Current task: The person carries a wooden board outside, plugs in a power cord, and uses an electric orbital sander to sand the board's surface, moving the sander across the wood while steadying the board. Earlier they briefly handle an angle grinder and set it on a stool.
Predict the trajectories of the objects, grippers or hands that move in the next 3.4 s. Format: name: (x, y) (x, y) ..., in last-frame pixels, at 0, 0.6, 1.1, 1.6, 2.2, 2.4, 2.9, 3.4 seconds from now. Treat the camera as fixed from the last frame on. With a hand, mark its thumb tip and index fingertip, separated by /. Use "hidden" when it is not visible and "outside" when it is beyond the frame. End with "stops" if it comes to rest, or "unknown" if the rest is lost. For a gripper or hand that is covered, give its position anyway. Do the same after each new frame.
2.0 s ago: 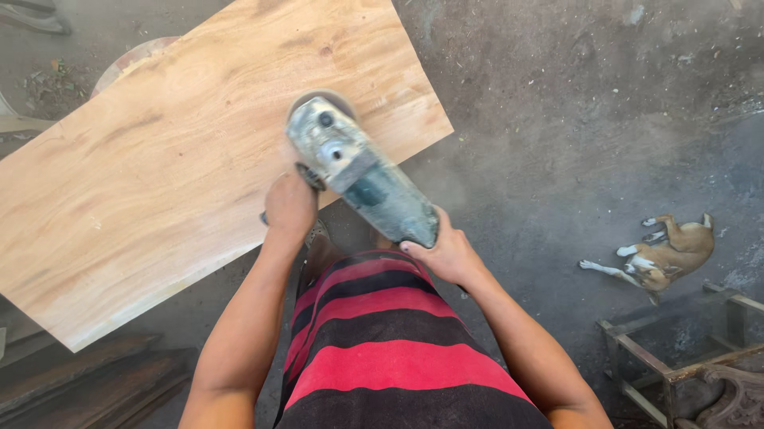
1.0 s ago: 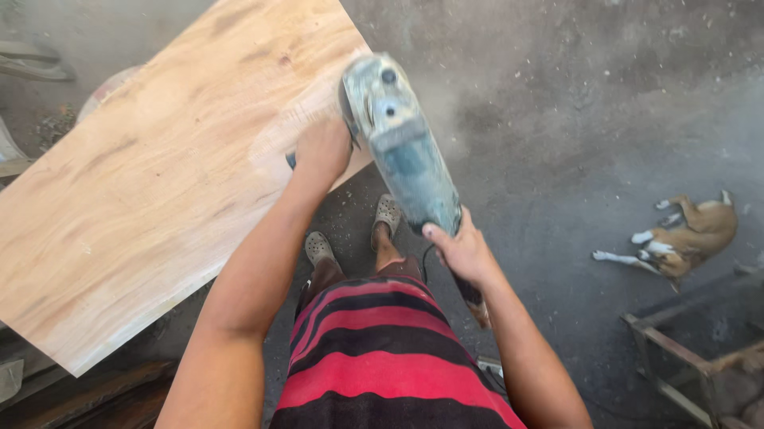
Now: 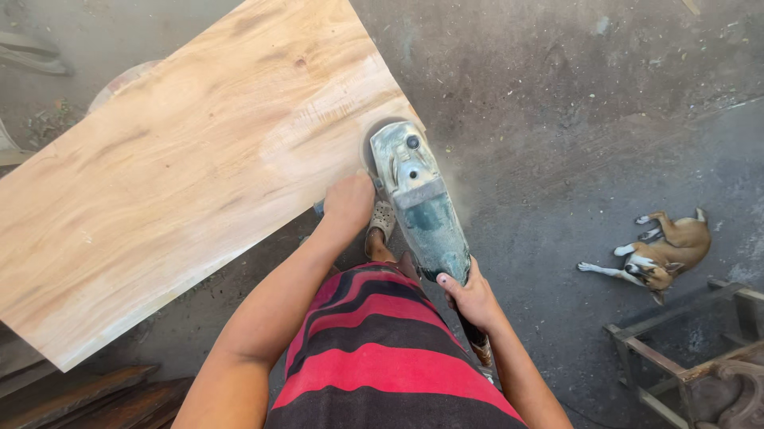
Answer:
large dusty teal disc sander with cord: (424, 209) (404, 218) (417, 194) (429, 181) (305, 236) (240, 246) (379, 174) (433, 140)
left hand: (362, 187)/(358, 185) (346, 199)/(342, 195) (358, 179)/(355, 180) (369, 153)/(367, 152) (251, 245)/(247, 242) (199, 262)/(189, 259) (317, 171)/(312, 169) (372, 118)/(369, 120)
right hand: (439, 274)/(457, 252) (423, 284)/(451, 255) (435, 264)/(456, 240) (435, 258)/(454, 235) (345, 302)/(363, 245) (297, 299)/(320, 246) (411, 239)/(437, 206) (446, 212)/(463, 203)

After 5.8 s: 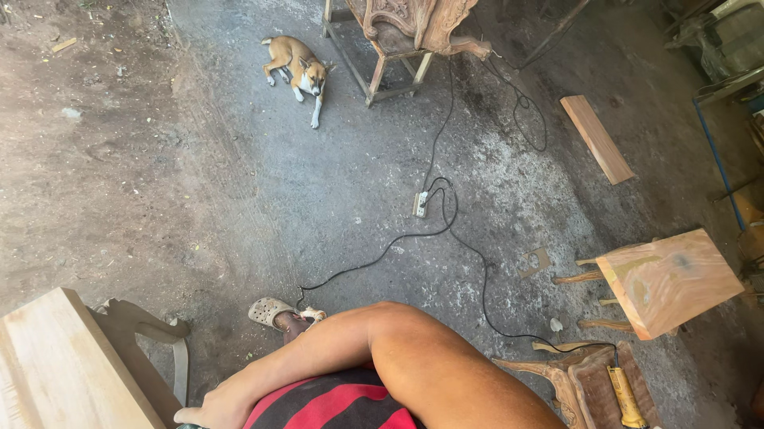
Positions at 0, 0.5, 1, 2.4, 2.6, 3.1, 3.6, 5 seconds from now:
right hand: outside/(169, 425) outside/(184, 427) outside/(204, 409) (171, 409)/(117, 403) outside outside outside outside

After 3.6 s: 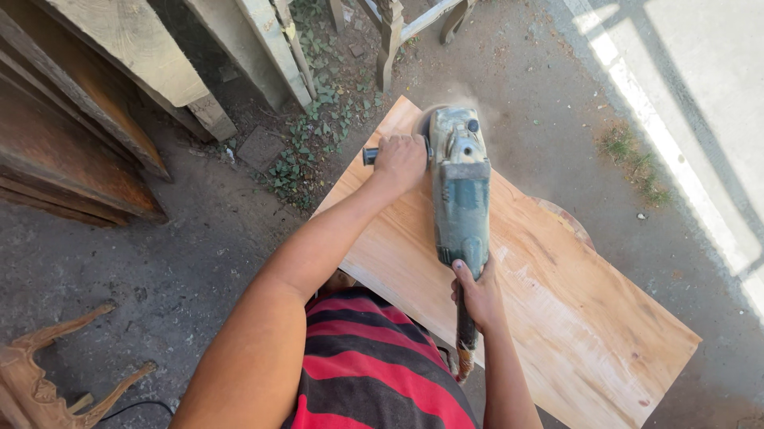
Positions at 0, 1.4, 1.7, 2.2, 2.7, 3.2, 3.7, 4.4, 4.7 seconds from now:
large dusty teal disc sander with cord: (462, 191) (458, 214) (457, 246) (422, 248) (447, 254) (416, 216) (448, 182) (442, 258) (391, 228)
left hand: (415, 151)/(413, 149) (413, 174)/(409, 169) (414, 201)/(411, 197) (377, 216)/(375, 208) (402, 218)/(399, 212) (359, 189)/(357, 185) (400, 145)/(398, 145) (399, 215)/(394, 212) (337, 197)/(335, 199)
right hand: (457, 263)/(479, 248) (446, 289)/(474, 272) (438, 328)/(470, 298) (417, 325)/(455, 292) (438, 295)/(471, 277) (427, 290)/(461, 261) (445, 259)/(479, 241) (433, 329)/(454, 309) (403, 304)/(432, 272)

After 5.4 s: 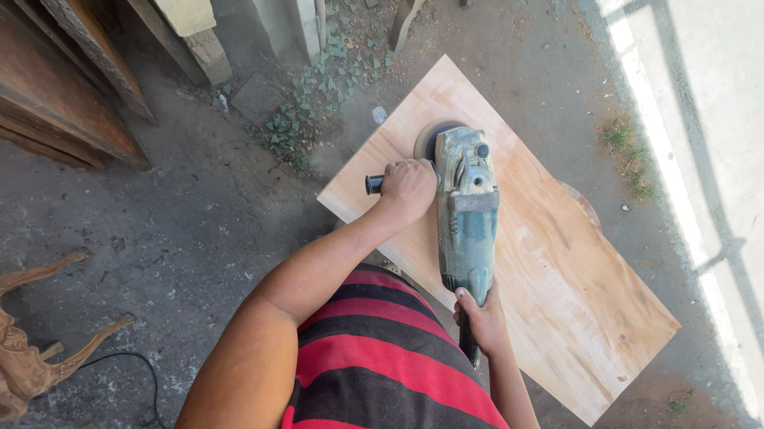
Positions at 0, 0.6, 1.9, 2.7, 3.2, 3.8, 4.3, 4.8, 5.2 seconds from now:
large dusty teal disc sander with cord: (469, 218) (452, 175) (473, 173) (463, 215) (514, 203) (459, 148) (510, 215) (508, 265) (435, 198)
left hand: (422, 179)/(418, 175) (400, 135)/(398, 137) (418, 144)/(415, 141) (400, 196)/(399, 193) (461, 171)/(460, 169) (406, 128)/(405, 126) (459, 183)/(456, 183) (449, 240)/(445, 237) (370, 189)/(370, 186)
right hand: (459, 291)/(478, 272) (446, 255)/(466, 239) (482, 246)/(491, 234) (487, 287)/(493, 265) (522, 274)/(527, 270) (479, 216)/(474, 208) (522, 285)/(528, 275) (518, 329)/(524, 310) (468, 272)/(478, 247)

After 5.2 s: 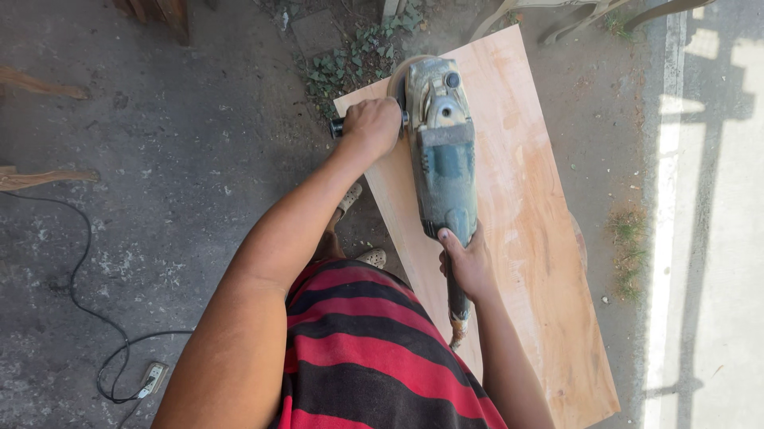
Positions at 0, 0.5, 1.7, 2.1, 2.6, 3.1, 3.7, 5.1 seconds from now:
large dusty teal disc sander with cord: (445, 154) (489, 209) (478, 246) (455, 225) (462, 237) (420, 223) (445, 207) hidden
left hand: (387, 120)/(388, 120) (441, 165)/(442, 163) (448, 197)/(449, 196) (418, 183)/(419, 177) (427, 186)/(429, 180) (376, 178)/(371, 174) (403, 157)/(398, 154) unknown
right hand: (445, 234)/(464, 221) (473, 278)/(482, 274) (438, 322)/(462, 304) (428, 297)/(468, 284) (433, 298)/(470, 288) (409, 294)/(450, 270) (423, 275)/(460, 263) unknown

